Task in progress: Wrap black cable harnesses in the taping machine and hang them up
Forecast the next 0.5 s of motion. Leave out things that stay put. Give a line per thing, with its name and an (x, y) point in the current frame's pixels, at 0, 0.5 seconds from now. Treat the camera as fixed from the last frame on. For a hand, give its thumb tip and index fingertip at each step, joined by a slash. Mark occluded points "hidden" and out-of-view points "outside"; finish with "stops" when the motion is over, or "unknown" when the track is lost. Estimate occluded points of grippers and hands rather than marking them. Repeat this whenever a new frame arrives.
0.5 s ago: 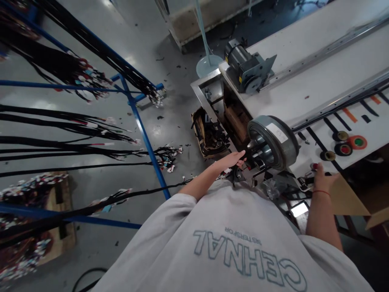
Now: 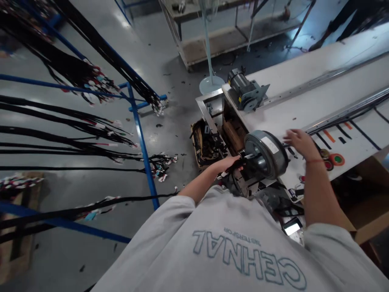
black cable harness with connectors: (239, 162) (322, 139)
left hand: (242, 157)/(243, 166) (254, 166)/(249, 168)
right hand: (286, 133)/(287, 135) (288, 158)/(272, 163)

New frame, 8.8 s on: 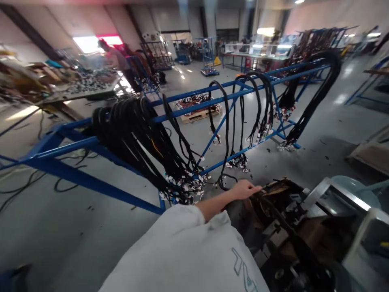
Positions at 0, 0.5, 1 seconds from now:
black cable harness with connectors: (277, 215) (250, 174) (180, 121)
left hand: (261, 190)/(250, 201) (249, 157)/(242, 168) (194, 128)/(198, 125)

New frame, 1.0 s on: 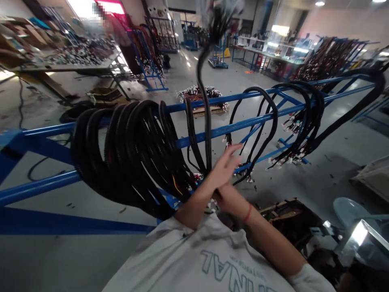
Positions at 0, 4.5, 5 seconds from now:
left hand: (238, 161)/(238, 152) outside outside

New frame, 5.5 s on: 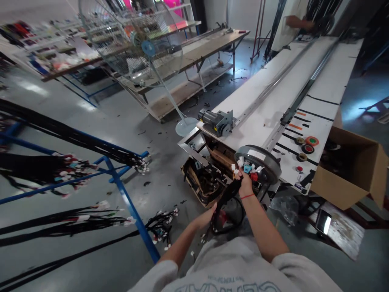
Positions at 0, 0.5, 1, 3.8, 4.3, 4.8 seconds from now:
black cable harness with connectors: (228, 197) (232, 196) (243, 176) hidden hidden hidden
gray metal sliding clamp carriage: (289, 114) (289, 114) (289, 114) hidden (271, 140) (284, 129)
left hand: (217, 200)/(221, 218) (224, 212)/(219, 225) (241, 169)/(238, 179) unknown
right hand: (239, 166)/(242, 175) (245, 172)/(244, 175) (247, 168)/(246, 166) unknown

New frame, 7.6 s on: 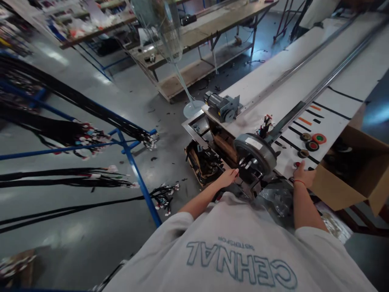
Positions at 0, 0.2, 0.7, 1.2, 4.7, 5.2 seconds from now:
black cable harness with connectors: (241, 166) (240, 165) (238, 168) (238, 168) (236, 173) (232, 175)
left hand: (241, 168)/(237, 178) (239, 168)/(236, 178) (235, 172)/(233, 181) (234, 175)/(230, 182) (234, 177)/(234, 185) (237, 187)/(230, 189)

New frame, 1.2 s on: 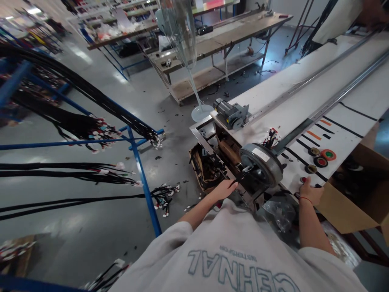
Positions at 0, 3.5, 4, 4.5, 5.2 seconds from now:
black cable harness with connectors: (242, 177) (239, 181) (235, 184) (234, 189) (238, 180)
left hand: (237, 184)/(233, 191) (237, 186)/(236, 194) (239, 197)/(232, 198) (215, 206)/(211, 212) (232, 189)/(228, 195)

